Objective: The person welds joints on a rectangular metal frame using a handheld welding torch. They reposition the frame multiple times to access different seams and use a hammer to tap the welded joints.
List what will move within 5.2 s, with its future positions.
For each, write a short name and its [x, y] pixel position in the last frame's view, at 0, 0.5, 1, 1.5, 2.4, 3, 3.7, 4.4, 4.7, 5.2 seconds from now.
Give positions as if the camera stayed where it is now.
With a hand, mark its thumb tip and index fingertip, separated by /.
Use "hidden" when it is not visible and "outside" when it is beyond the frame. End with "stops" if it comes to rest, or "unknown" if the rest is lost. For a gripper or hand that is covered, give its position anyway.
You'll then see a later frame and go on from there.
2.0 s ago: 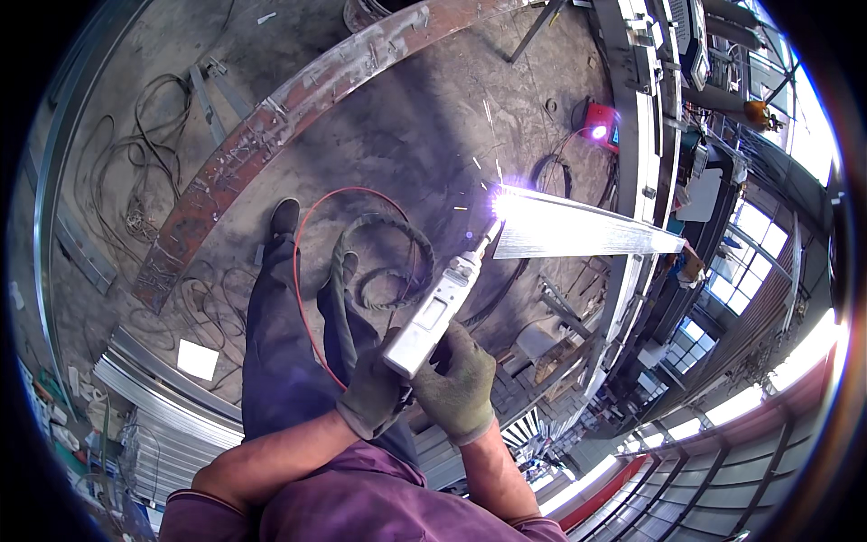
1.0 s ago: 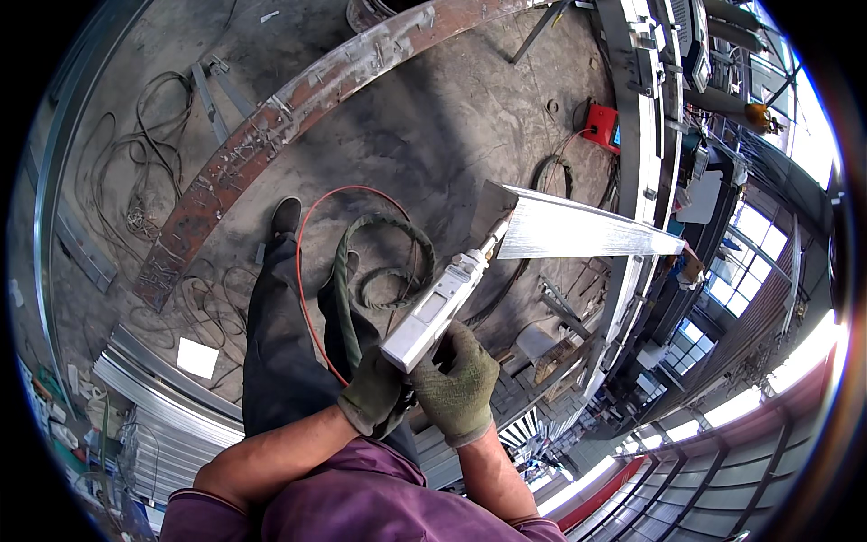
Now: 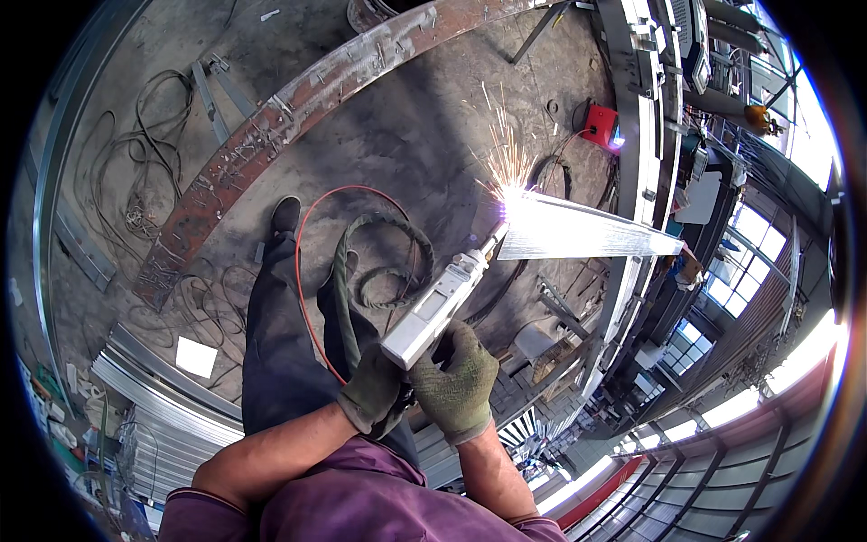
silver handheld welding torch: [440, 304] [439, 306] [433, 317] [440, 314] [440, 312] [439, 315] [437, 318] [435, 320] stops
left hand: [407, 354]/[419, 335] [407, 356]/[419, 336] [411, 358]/[418, 347] [410, 358]/[417, 350] [413, 360]/[421, 349] [414, 365]/[425, 351] [404, 367]/[410, 355] [404, 369]/[407, 356] [405, 368]/[411, 358] [404, 381]/[408, 361]
right hand: [406, 346]/[434, 326] [407, 349]/[432, 327] [406, 356]/[424, 330] [410, 354]/[432, 330] [410, 352]/[434, 330] [410, 354]/[432, 332] [406, 357]/[431, 337] [406, 359]/[429, 342] stops

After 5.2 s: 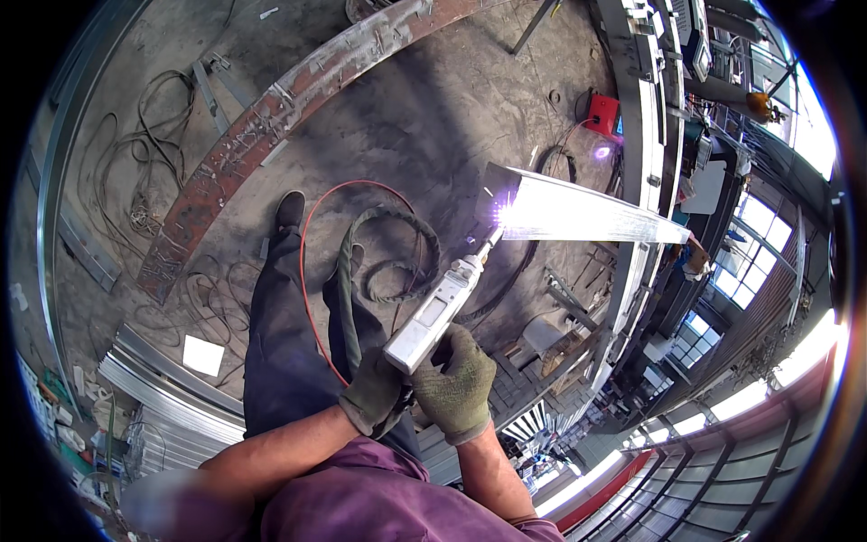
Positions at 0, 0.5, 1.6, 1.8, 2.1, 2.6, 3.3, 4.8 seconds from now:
silver handheld welding torch: [439, 310] [437, 313] [434, 320] [433, 322] [433, 323] [431, 327] [433, 341] [428, 314]
left hand: [411, 371]/[414, 349] [409, 368]/[411, 348] [412, 379]/[411, 356] [411, 377]/[412, 357] [407, 385]/[411, 361] [406, 392]/[408, 366] [412, 384]/[418, 361] [413, 363]/[420, 342]
right hand: [408, 350]/[433, 330] [407, 352]/[430, 334] [401, 359]/[428, 342] [401, 360]/[427, 344] [404, 359]/[427, 346] [402, 362]/[425, 347] [398, 373]/[424, 354] [401, 349]/[428, 324]

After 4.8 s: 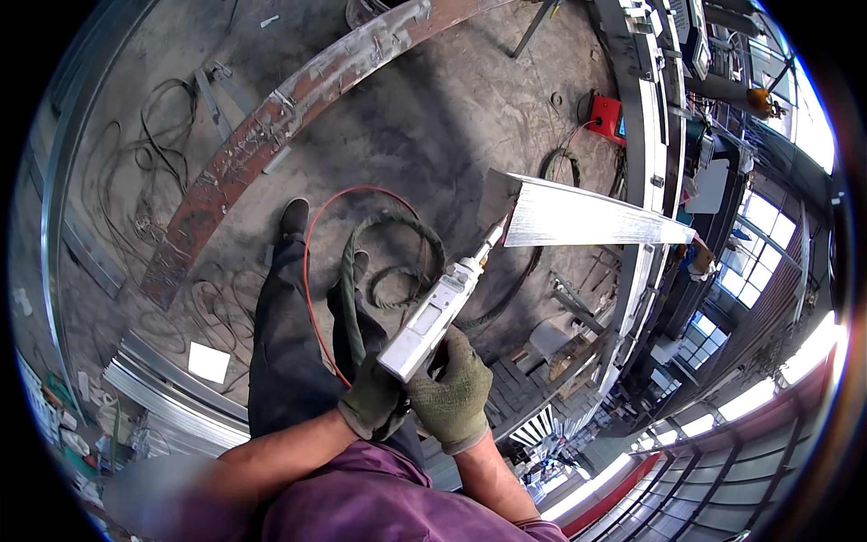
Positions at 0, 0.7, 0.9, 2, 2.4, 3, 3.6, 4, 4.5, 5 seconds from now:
silver handheld welding torch: [433, 318] [482, 378] [455, 390] [487, 355] [492, 364] [483, 330] [438, 306] [413, 298] [419, 296] [418, 293]
long rectangular metal frame: [589, 215] [625, 221] [623, 235] [586, 235] stops
left hand: [419, 368]/[425, 347] [539, 202]/[519, 162] [522, 208]/[504, 180] [321, 373]/[292, 352] [277, 450]/[265, 442] [355, 265]/[368, 253] [374, 276]/[422, 259] [354, 322]/[423, 286] [361, 320]/[429, 281] [362, 319]/[428, 282]
right hand: [406, 353]/[433, 328] [440, 383]/[446, 382] [414, 393]/[437, 383] [454, 359]/[469, 346] [464, 369]/[471, 350] [454, 318]/[467, 311] [412, 287]/[426, 285] [382, 276]/[401, 271] [392, 264]/[401, 265] [394, 259]/[401, 263]

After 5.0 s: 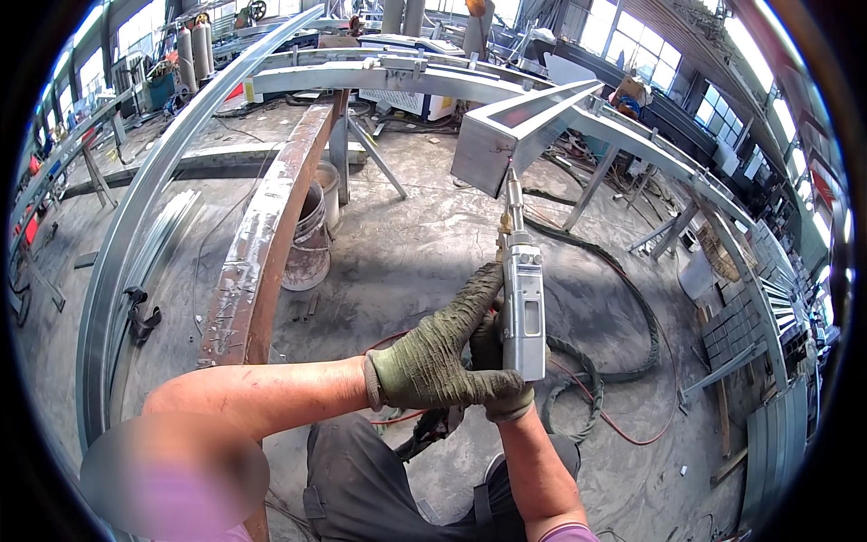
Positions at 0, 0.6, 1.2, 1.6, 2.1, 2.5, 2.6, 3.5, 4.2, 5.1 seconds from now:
silver handheld welding torch: [523, 298] [524, 295] [520, 295] [524, 303] [547, 311] [565, 320] [572, 327] [603, 356] [594, 351] [587, 351]
long rectangular metal frame: [532, 121] [532, 121] [532, 121] [532, 121] [532, 121] [539, 125] [545, 126] [577, 142] stops
right hand: [475, 322]/[485, 317] [493, 327]/[494, 309] [490, 336]/[491, 316] [477, 333]/[482, 324] [507, 333]/[514, 334] [530, 342]/[539, 340] [534, 351]/[542, 347] [567, 373]/[573, 368] [562, 366]/[567, 367] [556, 363]/[561, 365]

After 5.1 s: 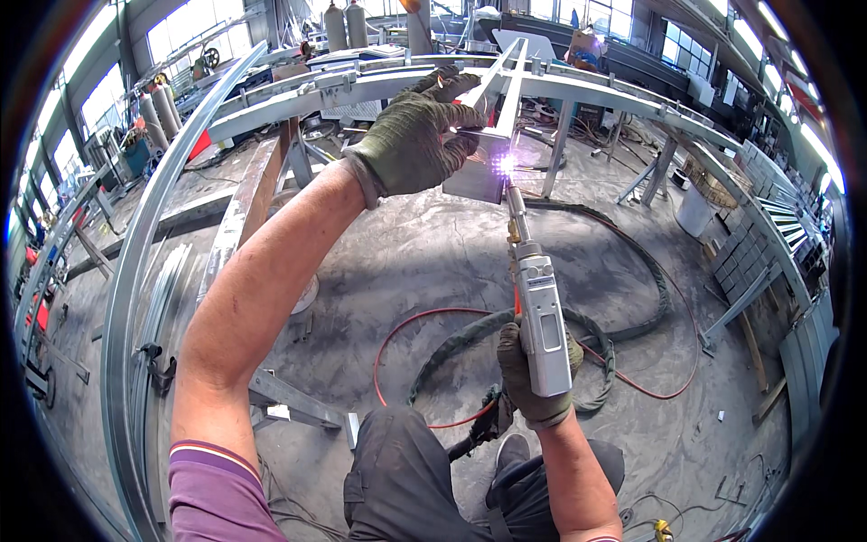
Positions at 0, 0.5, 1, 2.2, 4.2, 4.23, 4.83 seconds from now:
left hand: [469, 144]/[479, 127] [469, 143]/[480, 124] [472, 142]/[478, 125] [475, 142]/[485, 123] [519, 278]/[527, 270] stops

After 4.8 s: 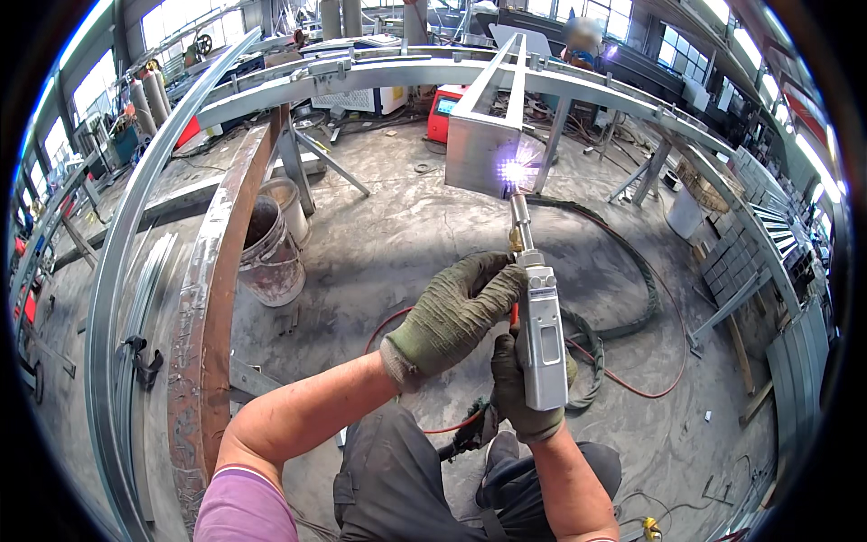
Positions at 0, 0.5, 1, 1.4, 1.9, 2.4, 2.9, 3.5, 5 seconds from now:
left hand: [523, 274]/[525, 270] [521, 273]/[523, 269] [517, 276]/[519, 269] [516, 276]/[519, 271] [518, 289]/[520, 275] [517, 283]/[522, 272] [515, 281]/[520, 268] [514, 277]/[521, 269] [510, 294]/[515, 281]

